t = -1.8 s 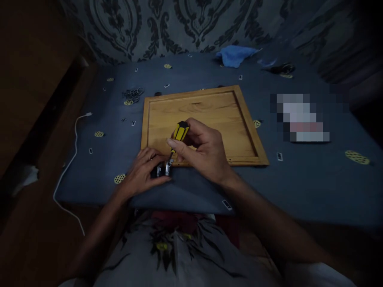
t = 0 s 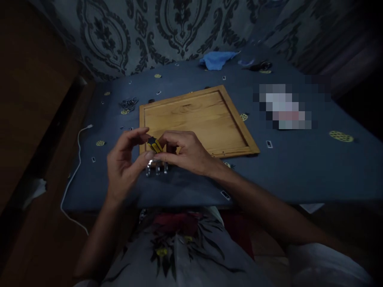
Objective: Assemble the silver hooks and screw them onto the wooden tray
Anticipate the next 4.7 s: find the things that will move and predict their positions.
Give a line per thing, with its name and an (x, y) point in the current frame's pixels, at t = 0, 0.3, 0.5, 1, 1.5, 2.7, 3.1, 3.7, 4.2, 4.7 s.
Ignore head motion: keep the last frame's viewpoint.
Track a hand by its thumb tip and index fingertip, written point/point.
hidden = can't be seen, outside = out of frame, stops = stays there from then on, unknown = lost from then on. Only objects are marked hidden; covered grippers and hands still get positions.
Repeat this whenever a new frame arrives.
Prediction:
yellow and black screwdriver: (156, 147) (152, 148) (151, 149) (152, 147) (163, 149) (171, 146) (165, 149) (166, 147) (164, 147) (155, 144)
left hand: (153, 150)/(149, 133) (162, 146)/(160, 142) (160, 147)/(158, 143) (163, 146)/(161, 143) (172, 177)/(162, 156) (172, 177)/(165, 160) stops
right hand: (150, 155)/(161, 153) (159, 164)/(162, 152) (164, 172)/(168, 155) (160, 164)/(165, 157) (160, 156)/(155, 140) (168, 148)/(167, 144) (162, 152)/(158, 149) (159, 152)/(162, 152) (154, 152)/(161, 153) (150, 138)/(151, 133)

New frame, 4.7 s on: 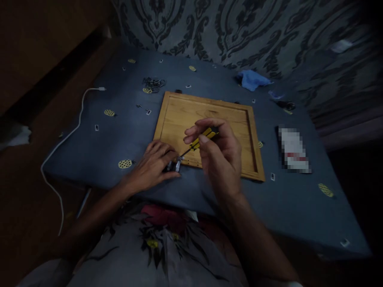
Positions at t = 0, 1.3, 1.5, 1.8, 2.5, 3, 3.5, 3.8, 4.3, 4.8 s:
yellow and black screwdriver: (200, 141) (201, 144) (198, 144) (197, 147) (202, 150) (204, 149) (213, 151) (218, 145) (181, 139) (182, 141)
left hand: (184, 176)/(181, 158) (183, 176)/(179, 159) (182, 176)/(178, 159) (182, 176)/(179, 158) (183, 180)/(180, 154) (182, 178)/(180, 157) (188, 165)/(188, 151) (202, 155)/(202, 150) (193, 149)/(187, 142) (195, 151)/(186, 143)
right hand: (199, 132)/(199, 127) (209, 126)/(189, 143) (209, 131)/(188, 136) (199, 137)/(190, 141) (208, 141)/(198, 140) (208, 138)/(198, 137) (219, 143)/(205, 143) (208, 142)/(201, 142) (200, 143)/(186, 142) (197, 145)/(188, 155)

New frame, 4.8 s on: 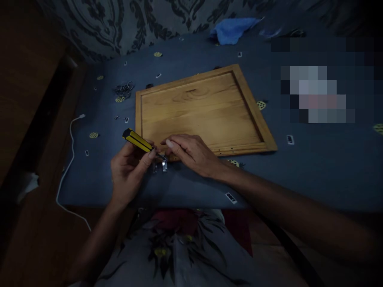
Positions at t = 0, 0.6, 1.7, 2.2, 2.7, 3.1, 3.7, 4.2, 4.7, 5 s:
yellow and black screwdriver: (142, 144) (142, 144) (141, 146) (142, 152) (140, 153) (142, 153) (142, 159) (136, 154) (142, 152) (142, 148)
left hand: (158, 150)/(152, 144) (158, 149)/(151, 142) (161, 123)/(146, 151) (149, 132)/(151, 146) (145, 118)/(145, 139) (153, 130)/(148, 137) (164, 152)/(140, 142) (150, 143)/(131, 136) (157, 146)/(143, 134) (160, 146)/(137, 122)

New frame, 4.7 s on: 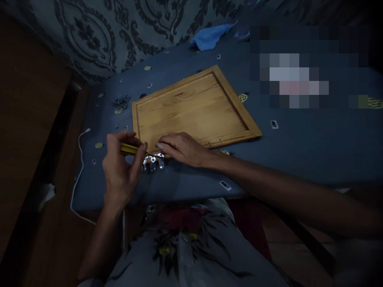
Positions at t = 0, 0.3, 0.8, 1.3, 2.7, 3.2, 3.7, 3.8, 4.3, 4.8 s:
left hand: (147, 144)/(134, 135) (150, 144)/(129, 126) (135, 128)/(130, 130) (135, 130)/(140, 140) (124, 115)/(139, 135) (131, 122)/(127, 126) (139, 112)/(145, 128) (143, 114)/(148, 127) (128, 110)/(139, 122) (122, 112)/(127, 119)

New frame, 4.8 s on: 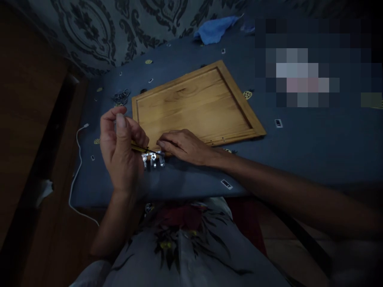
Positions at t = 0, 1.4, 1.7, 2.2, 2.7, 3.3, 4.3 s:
yellow and black screwdriver: (139, 148) (145, 142) (144, 143) (143, 141) (138, 148) (150, 147) (139, 139)
left hand: (123, 106)/(128, 114) (153, 157)/(153, 134) (172, 167)/(161, 152) (171, 169)/(162, 154) (171, 168)/(161, 154) (170, 168)/(162, 154) (148, 146)/(134, 125)
right hand: (158, 142)/(162, 151) (137, 151)/(138, 144) (138, 147)/(135, 139) (139, 145)/(141, 141) (136, 154)/(130, 143) (145, 150)/(148, 148) (162, 140)/(154, 137)

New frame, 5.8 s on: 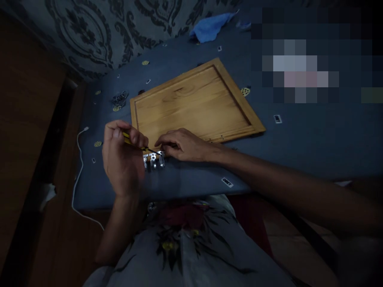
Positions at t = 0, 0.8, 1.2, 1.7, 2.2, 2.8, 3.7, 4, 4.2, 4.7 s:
yellow and black screwdriver: (136, 143) (133, 145) (132, 151) (133, 151) (135, 152) (134, 145) (134, 148) (134, 149) (126, 153) (131, 150)
left hand: (127, 120)/(130, 131) (125, 111)/(136, 129) (113, 119)/(122, 132) (136, 118)/(141, 126) (120, 115)/(130, 129) (123, 110)/(132, 124) (134, 122)/(138, 135) (113, 112)/(132, 127) (81, 115)/(116, 133) (93, 115)/(124, 131)

